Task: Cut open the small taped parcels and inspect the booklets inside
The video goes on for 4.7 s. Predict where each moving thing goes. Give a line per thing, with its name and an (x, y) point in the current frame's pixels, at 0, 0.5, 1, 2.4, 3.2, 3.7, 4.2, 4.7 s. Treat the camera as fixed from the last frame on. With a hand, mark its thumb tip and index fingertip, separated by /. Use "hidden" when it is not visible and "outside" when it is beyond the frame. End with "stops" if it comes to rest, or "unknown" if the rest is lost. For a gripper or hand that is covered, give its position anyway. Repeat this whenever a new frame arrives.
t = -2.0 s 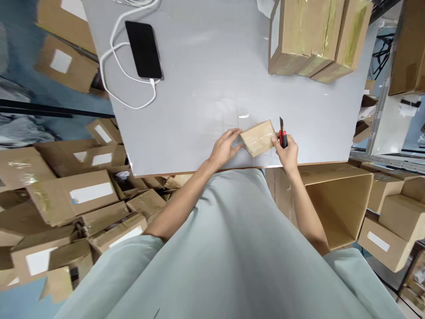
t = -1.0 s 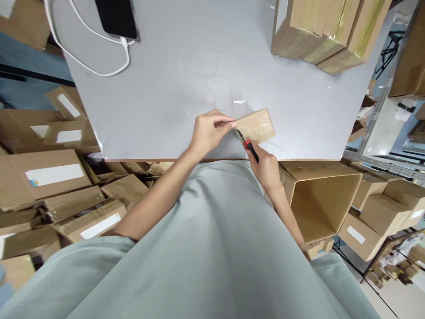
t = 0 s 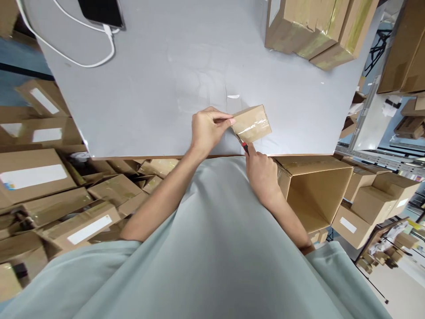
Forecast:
red and black utility knife: (244, 144) (245, 143) (242, 144) (247, 147) (244, 147) (282, 135) (274, 137) (266, 141)
left hand: (234, 120)/(234, 120) (234, 119)/(235, 119) (235, 118)/(236, 118) (236, 119)/(236, 119) (236, 120)/(236, 120) (234, 115)/(238, 115) (258, 129)/(263, 127) (266, 143)/(262, 130)
right hand: (249, 156)/(250, 144) (249, 155)/(249, 145) (247, 157)/(247, 145) (249, 154)/(248, 146) (248, 156)/(247, 151) (275, 136)/(272, 138) (271, 140)/(269, 137) (264, 148)/(269, 139)

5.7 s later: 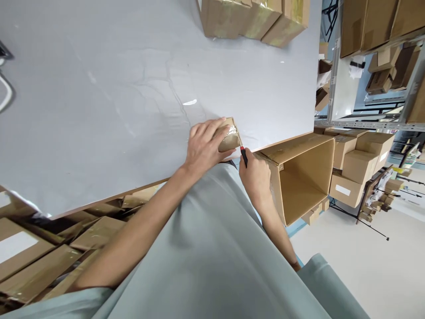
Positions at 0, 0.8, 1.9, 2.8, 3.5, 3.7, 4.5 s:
small taped cardboard box: (226, 136) (227, 135) (229, 138) (229, 138) (195, 147) (195, 145) (213, 133)
red and black utility knife: (242, 151) (239, 143) (246, 150) (244, 144) (231, 139) (229, 136) (212, 141)
left hand: (240, 150)/(232, 134) (238, 149)/(233, 129) (238, 150)/(235, 131) (239, 151)/(235, 131) (186, 170)/(164, 135) (184, 162)/(163, 133) (211, 154)/(191, 121)
right hand: (243, 157)/(244, 152) (241, 150)/(241, 143) (248, 155)/(247, 157) (245, 151)/(245, 147) (225, 137)/(225, 144) (221, 140)/(225, 145) (210, 144)/(220, 143)

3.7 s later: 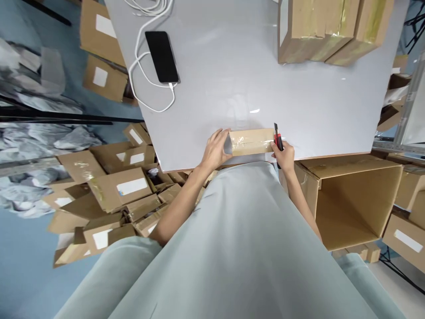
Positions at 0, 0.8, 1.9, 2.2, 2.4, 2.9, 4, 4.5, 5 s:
small taped cardboard box: (251, 142) (267, 134) (264, 135) (269, 135) (271, 134) (268, 136) (272, 135) stops
red and black utility knife: (278, 139) (266, 140) (262, 137) (273, 136) (289, 134) (305, 132) (304, 135) (290, 139) (294, 137)
left hand: (240, 153)/(232, 130) (261, 151)/(253, 123) (258, 149)/(254, 124) (260, 149)/(257, 124) (263, 149)/(259, 124) (259, 148)/(252, 127) (261, 149)/(259, 126) stops
right hand: (271, 142)/(273, 146) (264, 142)/(270, 143) (265, 142)/(269, 140) (279, 137)/(278, 138) (294, 134)/(291, 134) (306, 133)/(306, 134) (311, 135)/(309, 136) (289, 141)/(291, 141) (305, 137)/(299, 139)

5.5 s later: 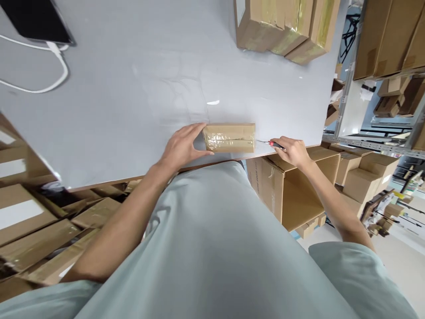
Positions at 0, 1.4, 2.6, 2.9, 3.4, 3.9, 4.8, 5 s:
small taped cardboard box: (229, 138) (232, 138) (233, 140) (233, 140) (242, 139) (242, 135) (240, 138) (241, 140)
red and black utility knife: (274, 144) (225, 160) (221, 171) (225, 173) (272, 154) (270, 147) (265, 156) (267, 157)
left hand: (214, 151)/(208, 124) (216, 137)/(214, 135) (213, 137)/(217, 135) (214, 136)/(217, 134) (250, 151)/(245, 135) (250, 150)/(254, 136) (246, 151)/(250, 140) (247, 152)/(248, 143)
right hand: (274, 145)/(271, 141) (231, 161)/(228, 148) (233, 171)/(230, 161) (235, 175)/(232, 163) (259, 147)/(256, 148) (257, 148)/(257, 141) (255, 156)/(255, 159) (257, 161)/(256, 163)

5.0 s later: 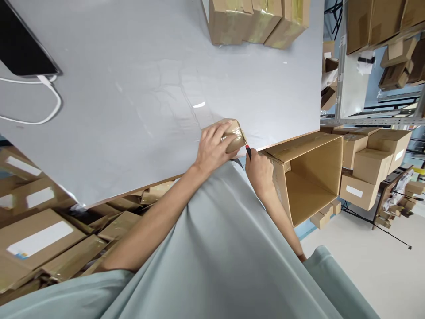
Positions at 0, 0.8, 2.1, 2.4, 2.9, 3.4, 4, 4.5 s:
small taped cardboard box: (230, 136) (227, 136) (200, 132) (201, 129) (202, 126) (204, 129) (207, 131) (206, 132)
red and black utility knife: (248, 148) (265, 140) (254, 133) stops
booklet in translucent sleeve: hidden hidden (203, 132) (203, 132) (203, 132) (203, 132) (217, 135) (215, 136)
left hand: (238, 148)/(238, 138) (233, 149)/(232, 134) (185, 144)/(169, 131) (181, 150)/(181, 152) (193, 138)/(192, 125) (162, 142)/(170, 130) (209, 143)/(211, 139) (199, 141)/(206, 139)
right hand: (249, 156)/(250, 157) (263, 144)/(265, 142) (226, 117)/(223, 118) (223, 106)/(226, 104) (218, 130)/(222, 108) (240, 134)/(235, 126) (230, 138)/(228, 133) (228, 140)/(223, 135)

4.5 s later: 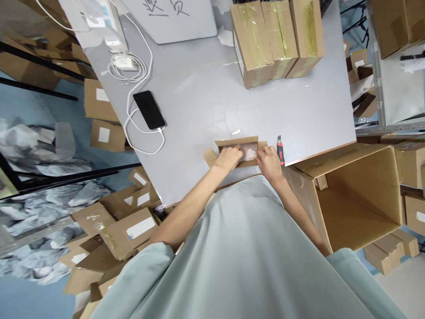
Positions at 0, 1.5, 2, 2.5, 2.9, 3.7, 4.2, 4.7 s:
small taped cardboard box: (240, 151) (236, 156) (243, 146) (244, 145) (244, 143) (241, 119) stops
booklet in translucent sleeve: (247, 153) (242, 162) (243, 158) (248, 154) (250, 153) (232, 169) (247, 164) (261, 161)
white wrapping sheet: hidden hidden hidden hidden hidden (230, 171) (237, 165) (237, 165)
left hand: (235, 158)/(240, 156) (237, 162)/(240, 162) (234, 165)/(237, 164) (239, 149)/(242, 145) (237, 153)/(238, 150) (214, 170)/(220, 168) (226, 165)/(232, 162) (235, 168)/(231, 151)
right hand: (257, 156)/(253, 152) (253, 159)/(259, 152) (261, 144)/(260, 148) (260, 143)/(259, 146) (261, 141)/(259, 143) (251, 158)/(247, 153) (255, 168)/(256, 156) (274, 164)/(270, 154)

